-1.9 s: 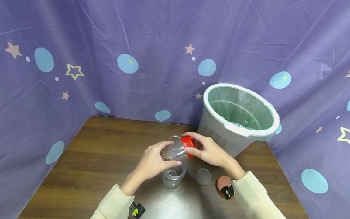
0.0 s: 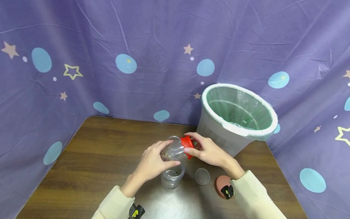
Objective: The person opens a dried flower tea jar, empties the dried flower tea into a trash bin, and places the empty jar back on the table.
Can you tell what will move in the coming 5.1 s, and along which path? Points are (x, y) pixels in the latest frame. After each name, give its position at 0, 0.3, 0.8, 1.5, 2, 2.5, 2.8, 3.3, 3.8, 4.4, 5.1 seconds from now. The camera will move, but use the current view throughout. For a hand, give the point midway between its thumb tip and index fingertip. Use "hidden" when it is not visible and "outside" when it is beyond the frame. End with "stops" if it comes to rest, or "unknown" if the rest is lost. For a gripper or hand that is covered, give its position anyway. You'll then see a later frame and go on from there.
red jar lid: (188, 147) (187, 145) (189, 143) (193, 149) (190, 146) (188, 147) (189, 147) (189, 146) (192, 145) (195, 146) (195, 153)
right hand: (180, 143) (180, 146) (181, 139) (182, 141) (180, 141) (179, 142) (179, 142) (180, 140) (183, 138) (187, 139) (189, 147)

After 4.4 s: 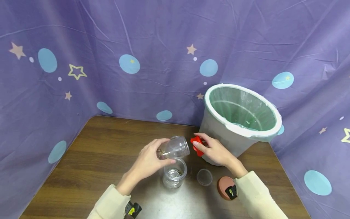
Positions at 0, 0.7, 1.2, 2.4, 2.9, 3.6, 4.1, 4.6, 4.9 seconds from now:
red jar lid: (197, 146) (198, 153) (196, 153) (191, 161) stops
right hand: (190, 139) (192, 147) (190, 148) (184, 156) (184, 157) (183, 159) (181, 163) stops

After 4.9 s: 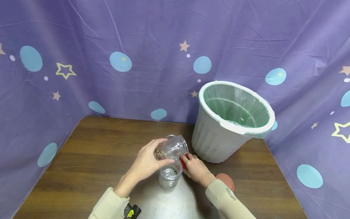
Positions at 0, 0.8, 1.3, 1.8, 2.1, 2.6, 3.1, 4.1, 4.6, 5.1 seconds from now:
clear plastic flower tea jar: (171, 148) (170, 147) (169, 147) (168, 146) (168, 146) (165, 145) (165, 145) (157, 131) (160, 122) (165, 114)
left hand: (166, 149) (165, 149) (165, 148) (164, 148) (163, 147) (160, 148) (159, 147) (154, 135) (156, 126) (160, 117)
right hand: (177, 163) (178, 161) (179, 160) (179, 159) (179, 157) (183, 152) (186, 144) (200, 119) (219, 102) (241, 95)

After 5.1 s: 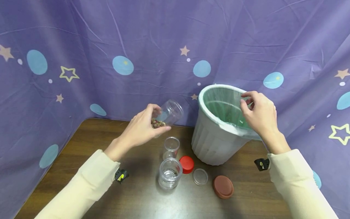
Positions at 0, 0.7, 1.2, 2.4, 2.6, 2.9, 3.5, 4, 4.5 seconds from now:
clear plastic flower tea jar: (166, 116) (176, 111) (181, 110) (191, 104) (195, 102) (199, 102) (200, 101) (203, 100) (207, 100)
left hand: (161, 119) (170, 113) (174, 113) (184, 106) (190, 104) (194, 103) (187, 102) (191, 99) (194, 97)
right hand: (239, 97) (257, 99) (264, 106) (263, 124) stops

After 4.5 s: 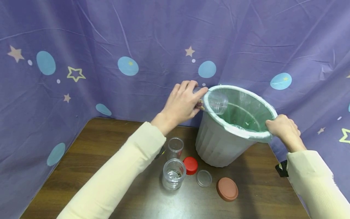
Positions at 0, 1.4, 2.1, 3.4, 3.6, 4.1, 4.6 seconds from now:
clear plastic flower tea jar: (212, 101) (217, 103) (210, 102) (215, 102) (216, 102) (219, 103) (220, 104)
left hand: (199, 98) (203, 96) (201, 102) (202, 100) (203, 99) (206, 97) (207, 97)

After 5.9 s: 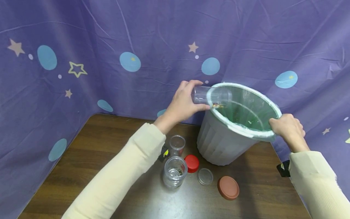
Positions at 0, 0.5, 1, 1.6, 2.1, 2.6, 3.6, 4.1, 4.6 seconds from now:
clear plastic flower tea jar: (212, 96) (207, 95) (210, 93) (216, 94) (221, 97) (223, 98) (221, 97) (221, 94) (222, 98)
left hand: (202, 95) (194, 84) (199, 80) (208, 80) (218, 84) (220, 87) (217, 87) (215, 86) (212, 94)

